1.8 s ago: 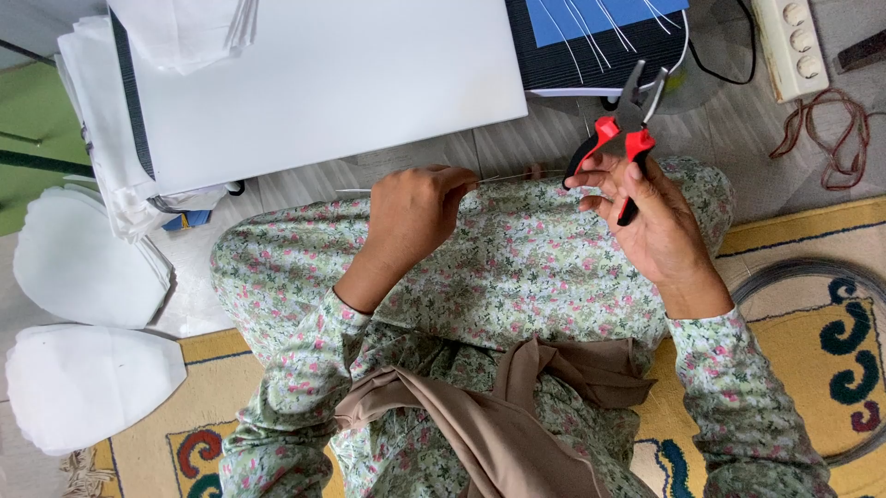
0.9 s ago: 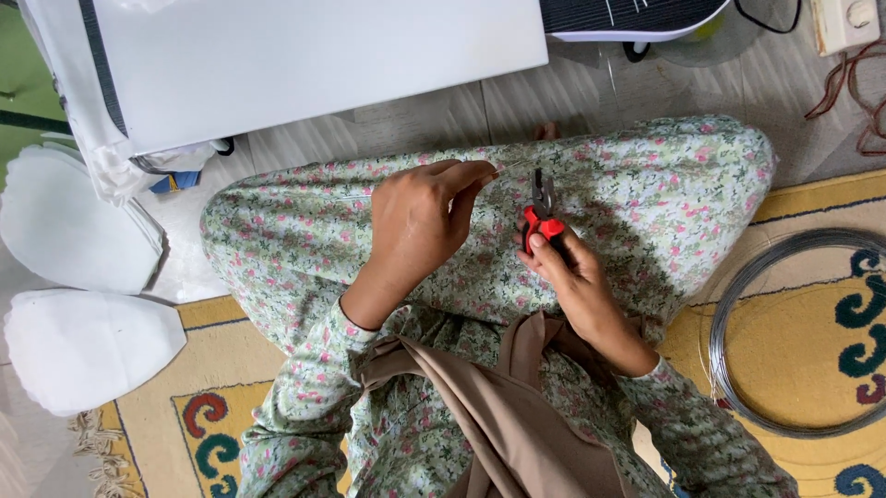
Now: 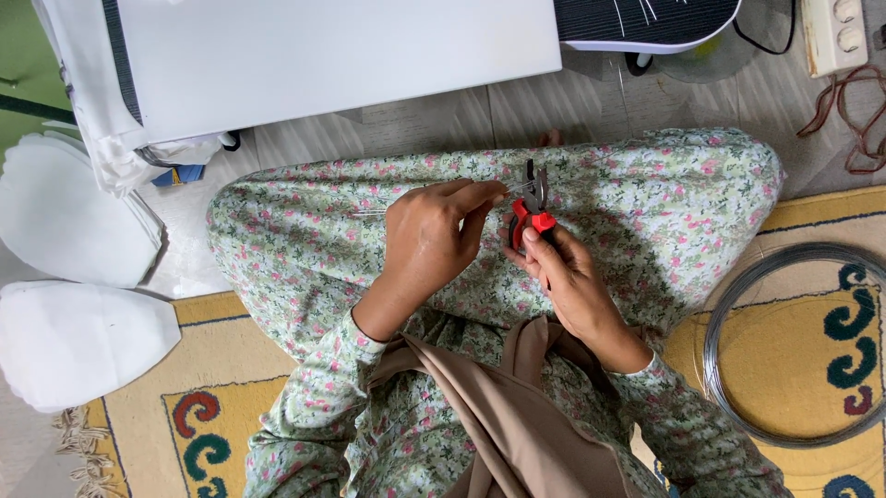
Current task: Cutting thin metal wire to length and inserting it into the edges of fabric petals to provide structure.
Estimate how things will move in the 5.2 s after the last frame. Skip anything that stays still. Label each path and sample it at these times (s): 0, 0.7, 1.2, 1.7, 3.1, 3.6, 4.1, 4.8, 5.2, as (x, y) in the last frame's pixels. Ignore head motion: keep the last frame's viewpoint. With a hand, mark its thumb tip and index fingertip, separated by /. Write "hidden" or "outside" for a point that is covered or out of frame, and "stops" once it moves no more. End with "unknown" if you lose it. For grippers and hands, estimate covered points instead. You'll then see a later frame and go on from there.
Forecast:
short thin wire piece: (432, 205) (437, 204) (435, 206) (436, 210) (442, 225) (440, 221) (438, 223) (432, 218) (425, 212)
left hand: (486, 202)/(502, 193) (486, 201)/(504, 193) (484, 206)/(505, 193) (485, 209)/(505, 199) (487, 221)/(504, 212) (486, 220)/(500, 214) (485, 223)/(501, 214) (480, 218)/(500, 207) (471, 209)/(492, 205)
right hand: (527, 226)/(520, 246) (530, 223)/(522, 212) (531, 227)/(519, 219) (527, 227)/(514, 215) (528, 232)/(507, 208) (523, 233)/(506, 206) (528, 235)/(512, 210) (526, 230)/(501, 208) (517, 217)/(500, 226)

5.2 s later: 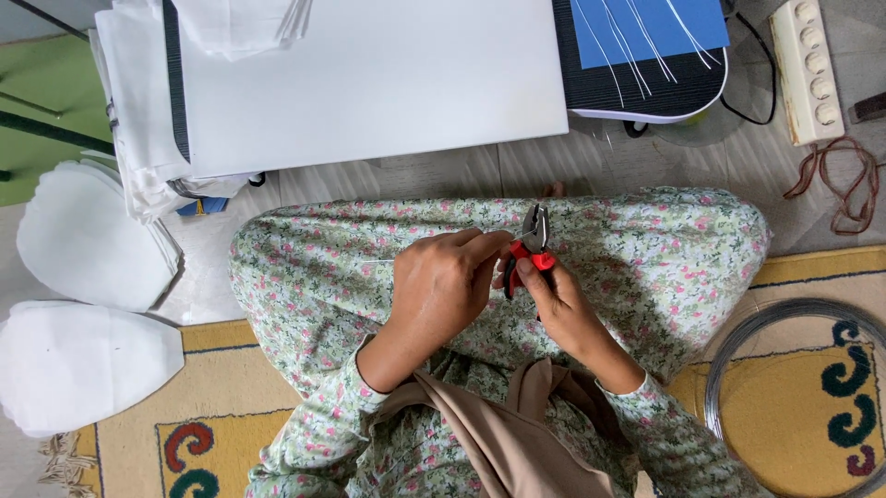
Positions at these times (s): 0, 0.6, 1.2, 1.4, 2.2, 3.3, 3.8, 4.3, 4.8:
red and black pliers: (532, 255) (542, 233) (555, 225) (550, 238) (568, 241) (589, 269) (586, 225) (584, 230) (571, 218)
short thin wire piece: (446, 253) (450, 237) (459, 233) (458, 245) (480, 241) (516, 255) (506, 217) (508, 218) (485, 214)
long thin metal wire: (521, 237) (531, 216) (543, 208) (540, 222) (556, 224) (588, 246) (582, 205) (577, 219) (562, 203)
left hand: (488, 252)/(507, 249) (497, 236)/(516, 223) (504, 238)/(525, 221) (502, 244)/(524, 232) (530, 239)/(546, 233) (564, 260)/(587, 246) (554, 220)/(575, 212) (602, 253)/(574, 202) (588, 250)/(559, 188)
right hand: (526, 262)/(510, 269) (510, 241)/(509, 256) (525, 235)/(526, 253) (513, 245)/(514, 265) (535, 246)/(532, 263) (553, 278)/(550, 286) (551, 232)/(549, 250) (542, 230)/(543, 246) (521, 223)/(530, 240)

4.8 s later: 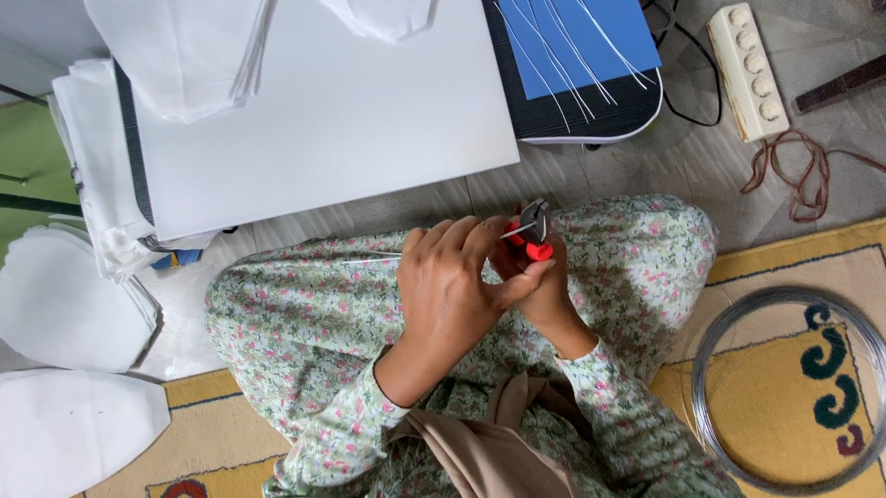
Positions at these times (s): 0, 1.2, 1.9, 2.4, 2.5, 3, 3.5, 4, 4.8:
red and black pliers: (532, 241) (537, 249) (514, 301) stops
short thin wire piece: (440, 253) (433, 233) (421, 233) (430, 233) (436, 232) (451, 238) (456, 241) (473, 241) (406, 207)
long thin metal wire: (518, 231) (503, 200) (508, 207) (512, 209) (514, 208) (521, 206) (515, 205) (530, 205) (495, 201)
left hand: (542, 278)/(507, 222) (485, 209)/(491, 207) (482, 217)/(493, 211) (489, 218)/(500, 212) (488, 218)/(502, 206) (500, 215)/(510, 212) (500, 211)/(511, 208) (516, 215)/(527, 210) (458, 204)/(475, 210)
right hand: (486, 249)/(496, 265) (530, 266)/(525, 274) (536, 217)/(535, 196) (528, 204)/(530, 201) (530, 204)/(532, 201) (534, 200)/(541, 199) (522, 204)/(531, 199) (534, 205)/(543, 203) (526, 192)/(519, 191)

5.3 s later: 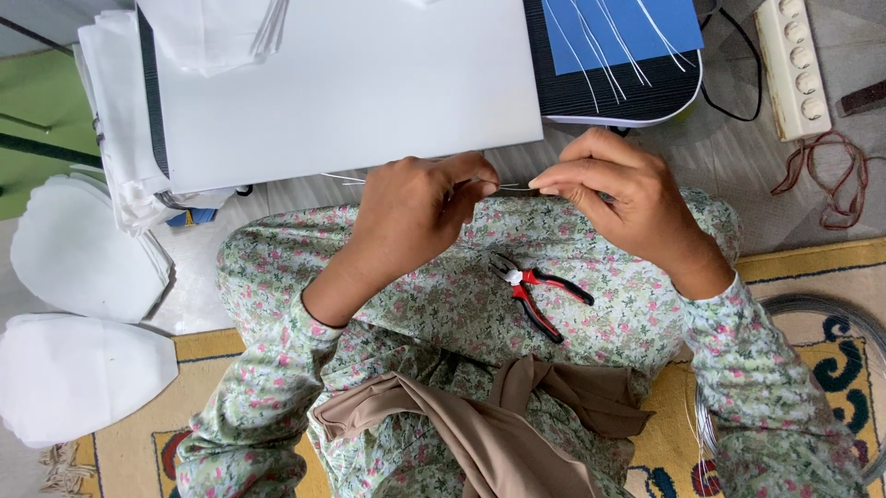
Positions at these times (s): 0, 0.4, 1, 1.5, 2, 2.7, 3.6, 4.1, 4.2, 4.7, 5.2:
red and black pliers: (525, 284) (525, 284) (525, 284) (525, 284) (524, 287) (561, 272) (549, 248) (544, 245) (542, 245) (545, 247) (556, 250)
short thin wire piece: (419, 184) (425, 201) (428, 210) (414, 204) (401, 207) (410, 221) (436, 236) (432, 239) (432, 240) (433, 240) (431, 253)
long thin metal wire: (515, 188) (526, 188) (519, 184) (517, 185) (510, 189) (516, 197) (524, 218) (522, 218) (520, 218) (524, 217) (535, 223)
left hand: (479, 183)/(489, 184) (492, 198)/(506, 190) (488, 201)/(498, 192) (480, 200)/(489, 194) (471, 204)/(479, 195) (480, 210)/(489, 205) (496, 231)/(507, 220) (496, 231)/(507, 221) (495, 229)/(508, 222) (492, 233)/(513, 222) (510, 248)/(519, 225)
right hand: (546, 182)/(535, 183) (547, 183)/(545, 177) (537, 176)/(536, 172) (563, 232)/(565, 235) (526, 318)/(538, 297) (586, 298)/(570, 309) (579, 272)/(569, 281) (573, 266)/(563, 275) (570, 264)/(560, 273) (563, 264)/(550, 272) (585, 277)/(565, 271)

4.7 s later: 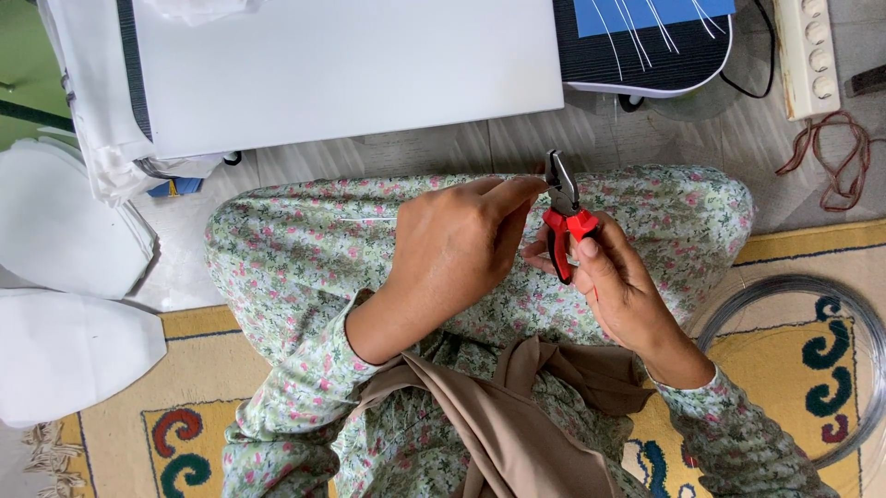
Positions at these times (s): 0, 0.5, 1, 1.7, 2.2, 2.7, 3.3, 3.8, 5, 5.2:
red and black pliers: (568, 219) (574, 223) (574, 226) (554, 222) (567, 202) (562, 180) (532, 191) (580, 132) (548, 213) (542, 225)
short thin wire piece: (450, 209) (450, 224) (452, 226) (444, 224) (453, 212) (443, 193) (432, 192) (369, 91) (361, 38) (361, 38)
long thin metal wire: (551, 185) (562, 192) (563, 194) (545, 194) (563, 175) (556, 159) (525, 170) (523, 99) (519, 205) (512, 218)
left hand: (515, 202)/(538, 191) (535, 218)/(544, 194) (537, 222)/(543, 204) (515, 220)/(533, 201) (531, 207)/(549, 180) (519, 184)/(541, 162) (504, 181)/(513, 167) (464, 88)/(467, 88) (575, 220)/(559, 198) (569, 229)/(550, 213)
right hand: (584, 237)/(568, 246) (603, 252)/(580, 245) (598, 255)/(580, 249) (537, 242)/(517, 213) (530, 222)/(530, 213) (514, 164)/(509, 175) (501, 198)/(500, 209) (533, 131)/(544, 159) (505, 182)/(512, 194) (507, 193)/(516, 203)

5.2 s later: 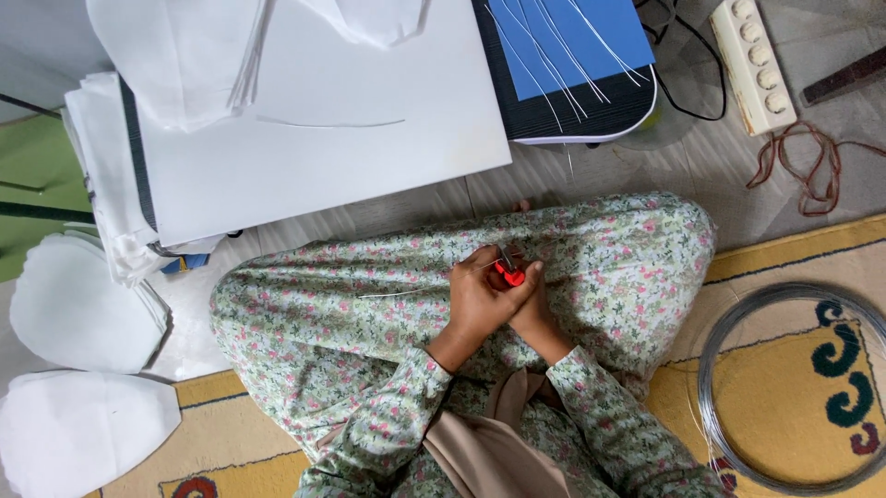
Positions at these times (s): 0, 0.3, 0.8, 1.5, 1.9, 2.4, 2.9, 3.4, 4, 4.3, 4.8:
red and black pliers: (509, 271) (507, 240) (518, 228) (512, 246) (581, 253) (439, 112) (440, 128) stops
long thin metal wire: (487, 264) (482, 228) (488, 210) (488, 222) (477, 217) (452, 232) (460, 236) (468, 248) (481, 236) (489, 222) (431, 255)
left hand: (531, 273)/(514, 260) (550, 265)/(492, 205) (474, 227)/(474, 206) (473, 234)/(478, 226) (451, 233)/(456, 226) (427, 248)/(431, 242) (440, 249)/(451, 241) (441, 250)/(454, 254) (470, 241)/(478, 236) (482, 231)/(488, 215) (399, 247)/(415, 249)
right hand: (479, 243)/(490, 250) (478, 250)/(490, 253) (496, 231)/(498, 241) (494, 253)/(520, 259) (549, 253)/(567, 257) (436, 132)/(460, 114) (473, 232)/(472, 229) (484, 243)/(480, 246) (486, 230)/(490, 223) (500, 220)/(507, 208) (442, 250)/(442, 247)

